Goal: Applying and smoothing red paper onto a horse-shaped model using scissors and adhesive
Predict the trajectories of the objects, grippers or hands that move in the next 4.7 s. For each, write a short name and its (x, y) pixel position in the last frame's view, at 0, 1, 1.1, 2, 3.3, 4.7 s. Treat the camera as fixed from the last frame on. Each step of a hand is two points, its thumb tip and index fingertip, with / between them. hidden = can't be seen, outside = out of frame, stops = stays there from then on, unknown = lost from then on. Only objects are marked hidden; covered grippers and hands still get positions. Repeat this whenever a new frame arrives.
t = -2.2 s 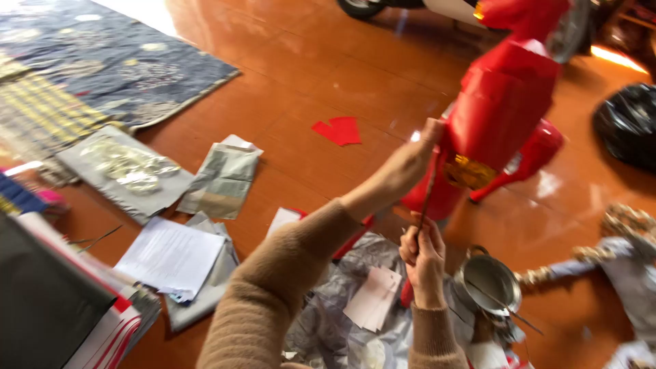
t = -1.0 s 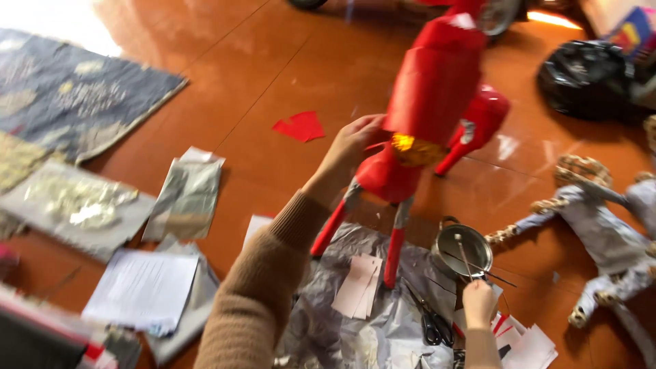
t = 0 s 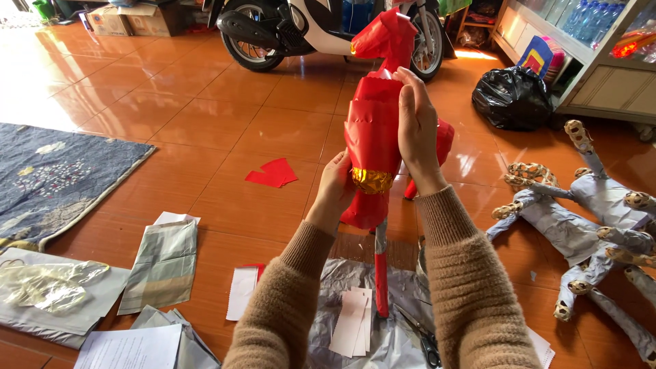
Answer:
left hand: (350, 148)/(356, 156) (341, 145)/(354, 134) (336, 140)/(360, 131) (332, 132)/(359, 127) (332, 129)/(367, 133) (351, 188)/(342, 158)
right hand: (409, 87)/(398, 68) (419, 87)/(409, 70) (420, 87)/(410, 69) (422, 156)/(404, 141) (410, 176)/(405, 148) (373, 217)/(371, 200)

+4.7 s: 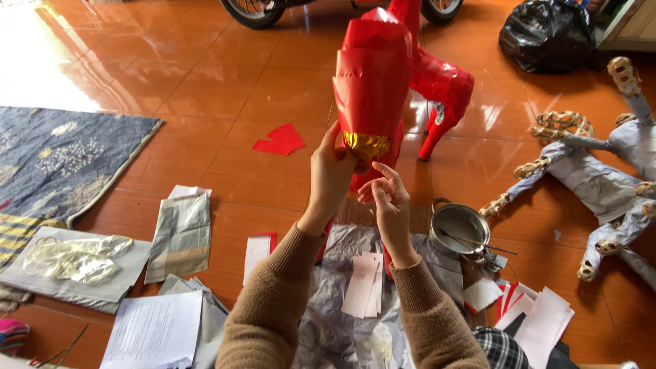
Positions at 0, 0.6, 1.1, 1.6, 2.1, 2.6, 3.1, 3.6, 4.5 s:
red paper horse model with gold muzzle: (369, 128) (366, 152) (373, 154) (320, 129) (306, 159) (331, 175) (339, 180) (420, 171) (393, 197)
left hand: (352, 152)/(341, 119) (327, 244)/(326, 240) (399, 198)/(382, 188) (327, 169)/(324, 169) (288, 200)/(300, 200) (309, 222)/(320, 214) (369, 248)/(361, 228) (377, 307)/(372, 267) (386, 314)/(377, 296)
right hand: (376, 182)/(374, 163) (477, 293)/(470, 286) (443, 307)/(434, 302) (448, 305)/(437, 301) (409, 288)/(411, 272) (408, 288)/(424, 273) (363, 266)/(376, 247) (412, 256)/(412, 238) (411, 247)/(409, 236)

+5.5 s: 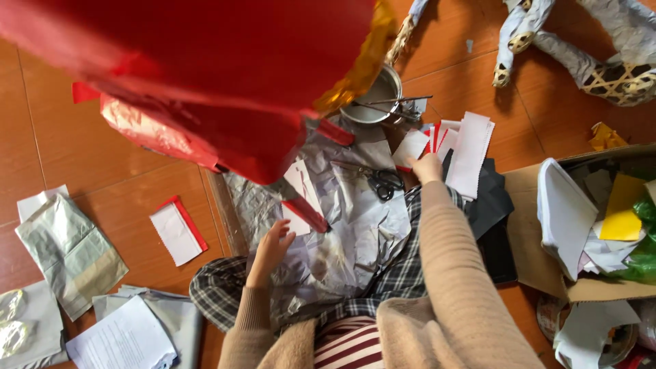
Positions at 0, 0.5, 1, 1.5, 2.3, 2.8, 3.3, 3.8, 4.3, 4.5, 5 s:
thin dark glue applicator stick: (383, 110) (383, 110) (383, 110) (383, 110) (383, 110) (383, 110) (383, 110) (383, 110) (383, 110) (373, 113) (365, 140)
black-handled scissors: (375, 177) (375, 177) (370, 172) (364, 170) (376, 276) (381, 252) (396, 164) (405, 156) stops
small red paper piece with white back: (411, 148) (396, 161) (328, 247) (301, 247) (329, 239) (347, 227) (331, 241) (324, 245) (324, 241) (317, 243) (280, 245)
left hand: (295, 234)/(290, 220) (339, 241)/(338, 229) (331, 250)/(322, 242) (303, 251)/(294, 243) (338, 242)/(329, 235) (359, 227)/(349, 214) (335, 234)/(334, 222) (332, 244)/(324, 221) (330, 240)/(323, 231) (321, 246)/(314, 229) (283, 238)/(284, 232)
right hand: (412, 159)/(419, 164) (395, 177)/(397, 171) (388, 183)/(380, 161) (387, 182)/(369, 161) (378, 311)/(371, 258) (379, 283)/(381, 245) (401, 178)/(398, 159) (336, 241)/(337, 242) (338, 219)/(336, 217) (384, 134)/(379, 123) (379, 154)/(380, 139)

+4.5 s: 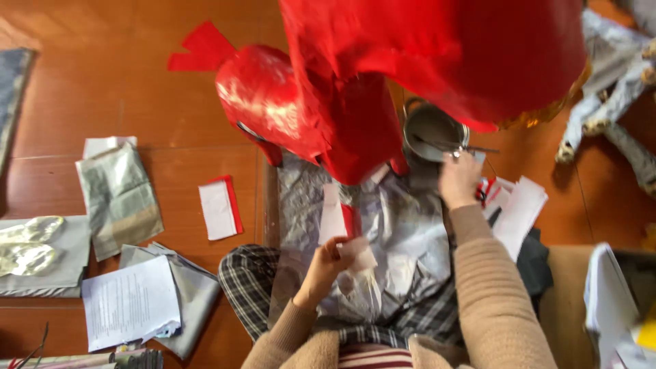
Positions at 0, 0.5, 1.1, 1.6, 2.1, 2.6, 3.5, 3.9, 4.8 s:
thin dark glue applicator stick: (441, 149) (427, 171) (425, 199) (357, 244) (362, 259) (349, 255) (369, 244) (356, 245) (459, 167)
small red paper piece with white back: (358, 254) (329, 242) (326, 231) (336, 235) (320, 231) (338, 241) (327, 238) (329, 236) (331, 228)
left hand: (355, 259)/(351, 241) (323, 240)/(326, 235) (320, 233)/(325, 222) (330, 250)/(334, 222) (312, 242)/(312, 217) (327, 254)/(334, 227) (318, 250)/(323, 223) (319, 247)/(324, 226) (314, 230)/(323, 222)
right hand: (440, 172)/(439, 161) (432, 189)/(435, 176) (454, 209)/(440, 205) (401, 270)/(393, 255) (408, 280)/(399, 263) (396, 275)/(386, 258) (412, 270)/(405, 253) (399, 267)/(393, 250) (477, 188)/(474, 178)

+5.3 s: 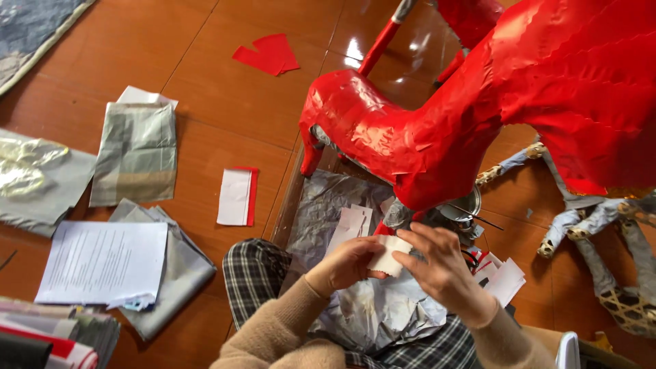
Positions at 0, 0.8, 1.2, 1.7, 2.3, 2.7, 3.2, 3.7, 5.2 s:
red paper horse model with gold muzzle: (430, 144) (428, 139) (429, 135) (424, 140) (427, 143) (430, 143) (432, 147) (433, 145) (421, 155)
small red paper piece with white back: (390, 255) (388, 179) (388, 179) (388, 172) hidden hidden hidden hidden hidden
left hand: (379, 247)/(389, 246) (381, 176)/(363, 170) (381, 168)/(368, 163) (381, 173)/(372, 162) (381, 177)/(376, 167) (382, 178)/(377, 165) (383, 177)/(379, 164) (380, 179)/(378, 170) (358, 174)/(370, 153)
right hand: (404, 259)/(395, 254) (394, 177)/(406, 175) (391, 166)/(399, 170) (391, 179)/(383, 165) (383, 198)/(380, 179) (387, 196)/(375, 170) (387, 210)/(381, 183) (392, 217)/(394, 195) (396, 211)/(462, 202)

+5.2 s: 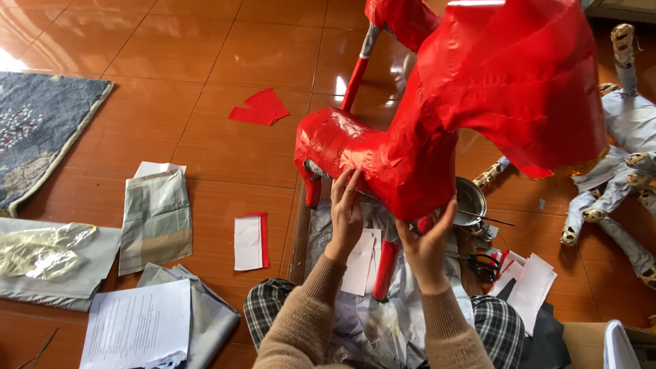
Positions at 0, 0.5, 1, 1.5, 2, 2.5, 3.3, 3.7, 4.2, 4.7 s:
red paper horse model with gold muzzle: (410, 164) (410, 164) (407, 148) (403, 132) (393, 165) (386, 168) (388, 164) (384, 177) (354, 186) (278, 133)
left hand: (354, 193)/(360, 171) (378, 242)/(382, 231) (391, 273)/(379, 256) (348, 249)/(340, 233) (343, 259)/(335, 238) (344, 261)/(327, 225) (347, 245)/(337, 220) (377, 276)/(369, 263) (413, 220)/(401, 214) (324, 184)/(314, 176)
right hand: (396, 221)/(455, 199) (435, 228)/(444, 209) (412, 205)/(419, 205) (402, 237)/(416, 222) (396, 251)/(408, 236) (394, 251)/(409, 220) (444, 229)/(447, 229) (450, 241)/(450, 236) (459, 232)/(456, 221) (453, 238)/(442, 228)

